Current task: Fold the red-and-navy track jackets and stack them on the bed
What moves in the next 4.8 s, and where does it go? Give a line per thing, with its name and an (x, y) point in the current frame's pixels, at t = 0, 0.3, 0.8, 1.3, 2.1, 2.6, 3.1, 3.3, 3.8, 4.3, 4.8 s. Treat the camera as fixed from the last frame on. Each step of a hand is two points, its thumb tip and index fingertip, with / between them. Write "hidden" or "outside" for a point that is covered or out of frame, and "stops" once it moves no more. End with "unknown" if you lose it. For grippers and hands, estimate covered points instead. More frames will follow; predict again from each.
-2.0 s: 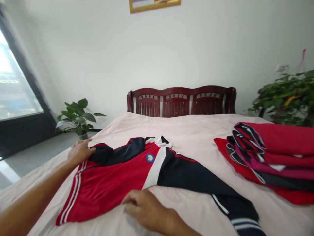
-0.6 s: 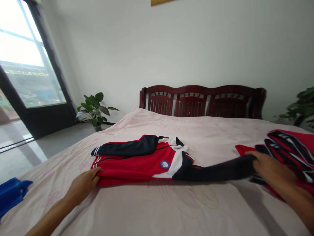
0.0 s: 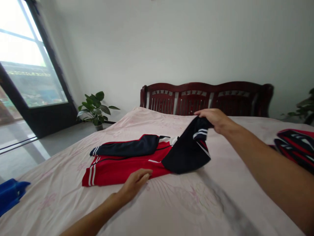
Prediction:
red-and-navy track jacket: (147, 161) (144, 164) (143, 164) (143, 163) (143, 161) (156, 176) (174, 196) (176, 199) (175, 196) stops
left hand: (148, 173)/(153, 170) (135, 155)/(148, 159) (134, 171)/(139, 160) (119, 172)/(123, 165) (100, 161)/(96, 160) unknown

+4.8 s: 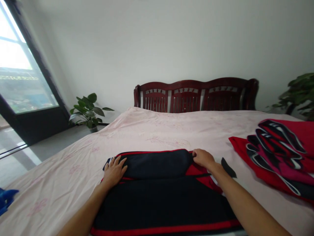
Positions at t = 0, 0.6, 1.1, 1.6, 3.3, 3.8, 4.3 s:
red-and-navy track jacket: (167, 190) (170, 190) (176, 191) (171, 193) (169, 190) stops
left hand: (125, 165)/(126, 158) (125, 166)/(126, 157) (132, 172)/(136, 164) (93, 192)/(98, 187) (104, 179)/(102, 173) unknown
right hand: (196, 158)/(192, 156) (199, 160)/(195, 160) (172, 172)/(175, 161) (180, 194)/(182, 178) (160, 194)/(160, 177) (158, 193)/(158, 179) (158, 193)/(158, 179)

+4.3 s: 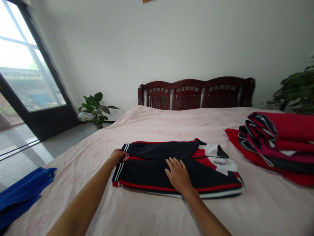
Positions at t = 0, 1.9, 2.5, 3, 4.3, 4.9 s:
red-and-navy track jacket: (176, 167) (178, 167) (181, 168) (191, 171) (194, 170) (195, 171)
left hand: (127, 147)/(126, 148) (129, 151)/(126, 158) (139, 143)/(139, 140) (160, 146)/(158, 140) (177, 190)/(184, 175) (158, 173)/(158, 165)
right hand: (167, 169)/(166, 160) (153, 161)/(154, 152) (152, 150)/(149, 145) (179, 148)/(170, 149) (177, 151)/(177, 146) (168, 162)/(170, 152)

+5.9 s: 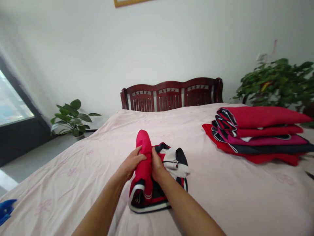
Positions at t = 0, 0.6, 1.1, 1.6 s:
red-and-navy track jacket: (157, 178) (169, 172) (167, 174) hidden
left hand: (148, 157)/(148, 146) (181, 181)/(181, 167) (146, 175)/(148, 166) (135, 173)/(137, 167)
right hand: (157, 145)/(144, 151) (176, 153)/(176, 147) (174, 156)/(179, 151) unknown

